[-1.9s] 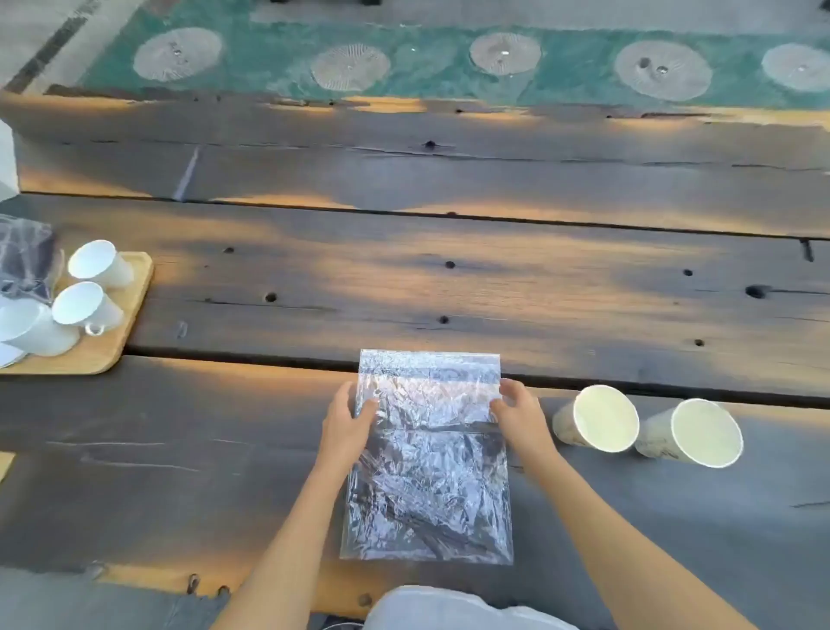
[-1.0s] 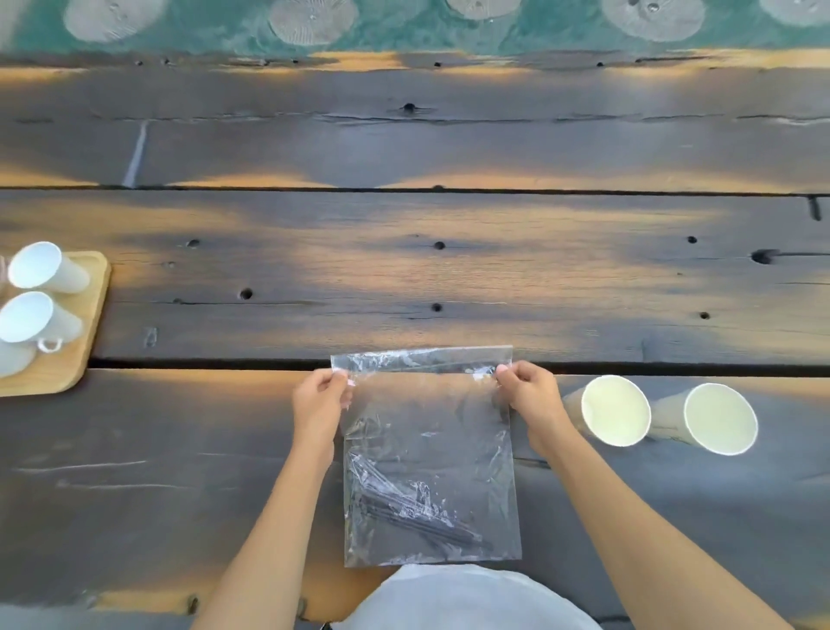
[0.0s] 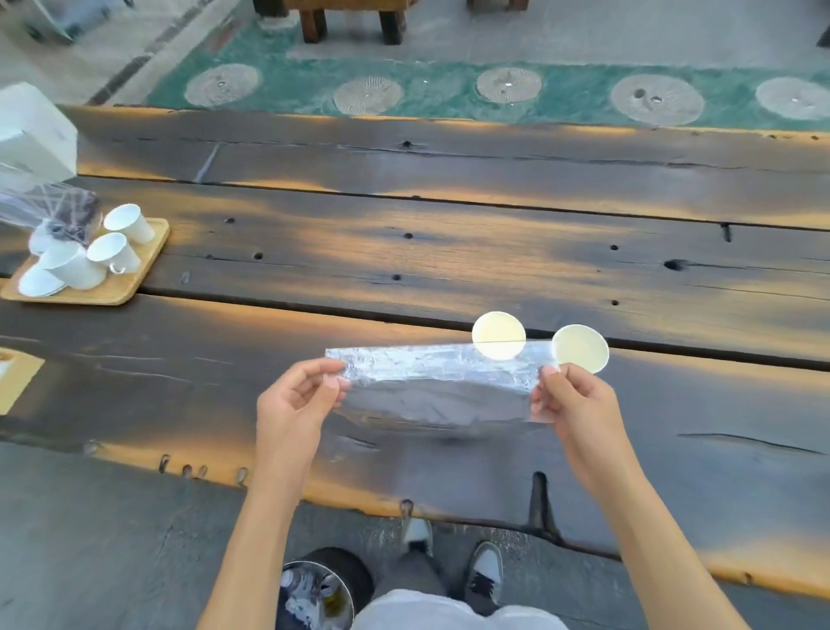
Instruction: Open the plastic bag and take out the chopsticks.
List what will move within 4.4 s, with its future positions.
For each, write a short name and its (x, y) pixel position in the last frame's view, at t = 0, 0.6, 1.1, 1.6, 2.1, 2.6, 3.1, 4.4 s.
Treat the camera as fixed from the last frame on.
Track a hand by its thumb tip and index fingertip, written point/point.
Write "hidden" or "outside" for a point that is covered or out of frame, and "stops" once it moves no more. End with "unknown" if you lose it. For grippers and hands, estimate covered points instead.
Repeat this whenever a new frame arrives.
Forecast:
clear plastic bag: (438, 387) (437, 417) (461, 416) (463, 423) (462, 438) (450, 448) (440, 459) (539, 349)
left hand: (334, 381)/(343, 368) (330, 377)/(340, 372) (349, 373)/(360, 376) (365, 380)/(369, 360) (389, 380)/(389, 391) (452, 403)/(440, 409) (469, 402)/(463, 407) (452, 394)/(456, 394)
right hand: (544, 369)/(540, 395) (549, 391)/(544, 420) (571, 400)/(569, 428) (572, 399)/(569, 428) (569, 407)/(565, 438) (544, 411)/(546, 442) (537, 421)/(540, 452) (685, 364)/(678, 374)

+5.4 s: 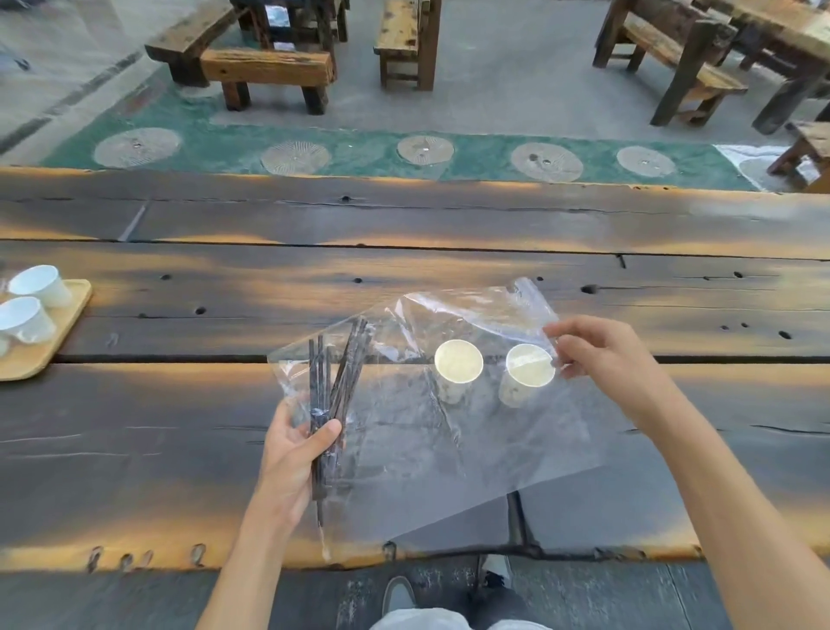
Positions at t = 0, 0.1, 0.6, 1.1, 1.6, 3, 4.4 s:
clear plastic bag: (441, 409) (441, 417) (451, 428) (474, 447) (501, 484) (468, 486) (426, 443)
bunch of bare black chopsticks: (320, 409) (320, 410) (336, 428) (344, 427) (375, 449) (394, 458) (398, 410)
bunch of plastic-wrapped chopsticks: (344, 390) (345, 391) (360, 405) (376, 401) (406, 432) (410, 441) (407, 402)
left hand: (342, 426)/(321, 391) (343, 423)/(322, 387) (360, 431)/(341, 403) (371, 433)/(349, 394) (382, 415)/(398, 416) (372, 421)/(383, 438) (285, 432)/(303, 433)
right hand: (563, 339)/(543, 336) (544, 340)/(536, 353) (556, 376)/(559, 383) (564, 353)/(541, 378) (436, 448)/(433, 439) (392, 442)/(395, 448) (381, 416)/(394, 423)

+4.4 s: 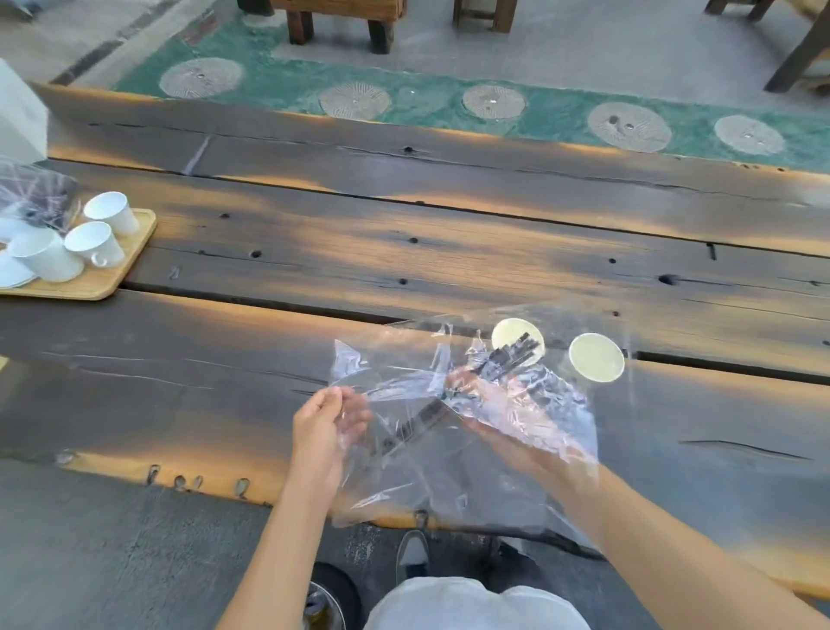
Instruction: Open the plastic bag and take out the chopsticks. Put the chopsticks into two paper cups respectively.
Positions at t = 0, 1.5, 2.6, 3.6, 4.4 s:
clear plastic bag: (473, 422) (325, 361) (332, 346) stops
bunch of bare black chopsticks: (456, 390) (441, 372) (428, 394) (406, 365) (409, 377)
bunch of plastic-wrapped chopsticks: (467, 383) (443, 365) (434, 383) stops
left hand: (336, 392)/(354, 396) (276, 424)/(282, 416) (401, 395)/(403, 392) (412, 386)/(408, 401) (415, 404)/(409, 408)
right hand: (438, 394)/(451, 403) (436, 365)/(440, 365) (483, 419)/(474, 425) (447, 391)/(446, 397) (451, 395)/(456, 398)

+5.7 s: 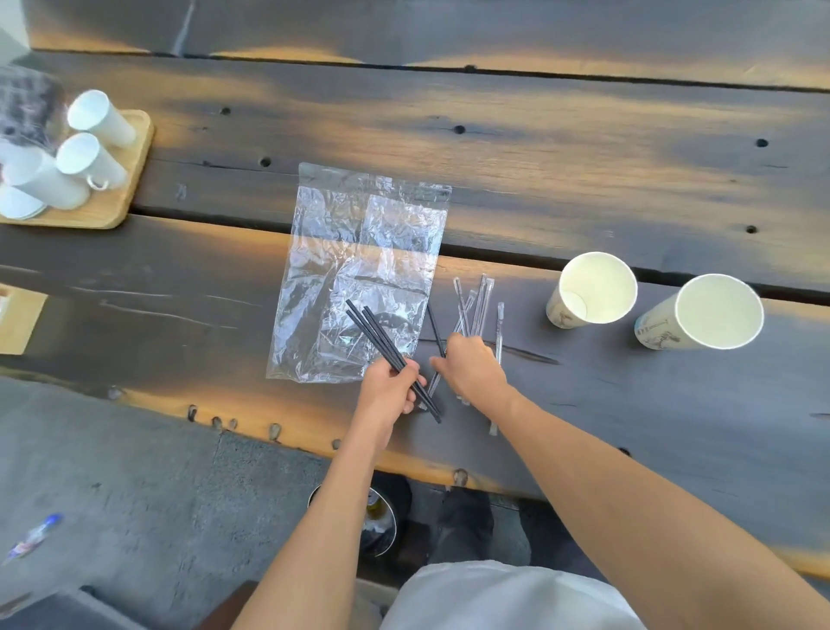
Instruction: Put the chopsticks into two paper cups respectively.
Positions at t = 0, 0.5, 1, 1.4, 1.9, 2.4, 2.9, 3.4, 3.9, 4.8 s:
bunch of bare black chopsticks: (393, 357) (424, 357) (518, 360) (592, 338) (649, 293) (606, 284) stops
bunch of plastic-wrapped chopsticks: (472, 331) (472, 331) (472, 331) (472, 331) (472, 331) (478, 346) (503, 343) (524, 375) (552, 385) (614, 383)
left hand: (411, 366)/(416, 371) (441, 366)/(442, 376) (526, 380)/(523, 404) (546, 383)/(545, 373) (462, 378)/(448, 362) (475, 365)/(438, 342) (490, 367)/(483, 363) (512, 399)/(530, 400) (533, 397)/(553, 394) (581, 411)/(590, 423)
right hand: (436, 358)/(454, 361) (462, 379)/(472, 393) (519, 346)/(524, 350) (614, 316)/(608, 330) (658, 281)/(652, 288) (714, 347)/(702, 333) (556, 385)/(543, 384) (515, 381)/(513, 386) (541, 389)/(537, 387) (591, 388)/(584, 382)

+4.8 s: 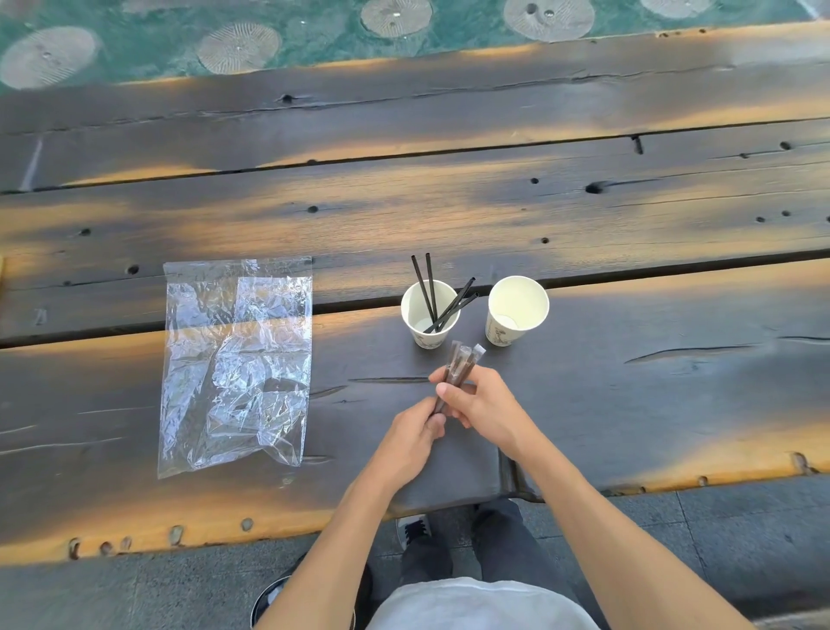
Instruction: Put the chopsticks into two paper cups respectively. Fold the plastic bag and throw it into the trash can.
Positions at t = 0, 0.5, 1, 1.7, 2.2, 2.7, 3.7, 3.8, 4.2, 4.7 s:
clear plastic bag: (237, 365) (237, 365) (237, 365) (237, 365) (237, 365) (243, 350) (258, 376) (266, 378) (293, 393) (298, 397)
bunch of plastic-wrapped chopsticks: (454, 377) (581, 315) (547, 296) (539, 298) stops
left hand: (443, 409)/(454, 417) (417, 413)/(379, 373) (414, 430)/(377, 373) (367, 405)/(362, 385) (147, 472)/(132, 495) (185, 453)/(190, 462) (250, 487)/(255, 484) (247, 492)/(255, 492) (266, 510)/(270, 514) (290, 441)/(272, 412)
right hand: (441, 386)/(435, 384) (589, 304)/(589, 302) (548, 287)/(547, 293) (428, 347)/(415, 343) (346, 427)/(343, 422) (353, 431)/(352, 426) (366, 409)/(365, 413) (374, 411)/(372, 416) (403, 422)/(403, 432) (370, 406)/(364, 402)

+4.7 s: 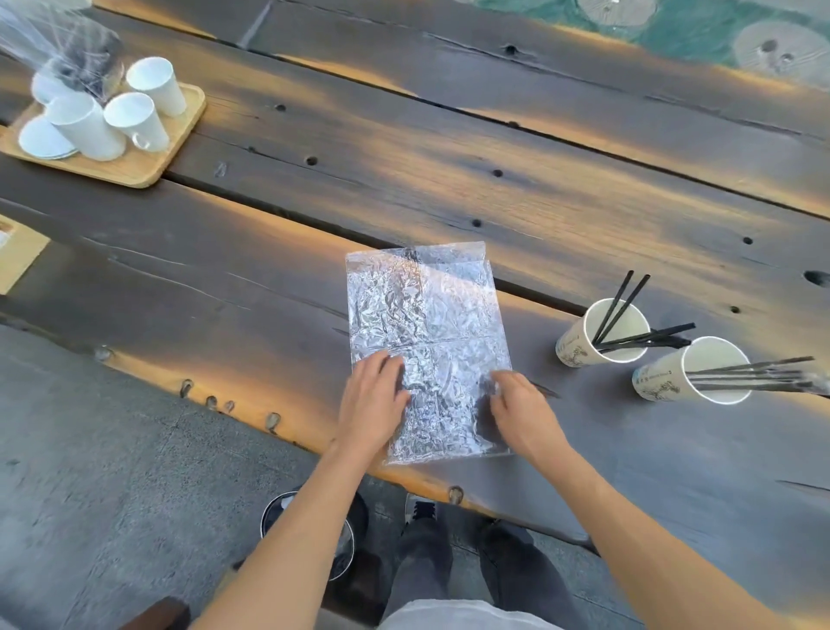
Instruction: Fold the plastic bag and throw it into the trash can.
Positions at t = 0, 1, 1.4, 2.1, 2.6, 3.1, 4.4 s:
clear plastic bag: (429, 352) (430, 349) (436, 347) (437, 322) (436, 351) (435, 355) (436, 340)
left hand: (409, 391)/(400, 355) (343, 303)/(330, 292) (349, 294)/(340, 286) (362, 262)/(369, 254) (333, 345)/(353, 330) (343, 409)/(359, 392) (413, 393)/(426, 364)
right hand: (501, 396)/(491, 388) (507, 294)/(510, 281) (491, 280)/(489, 270) (515, 268)/(508, 260) (536, 334)/(513, 326) (534, 377)/(517, 364) (500, 363)/(482, 350)

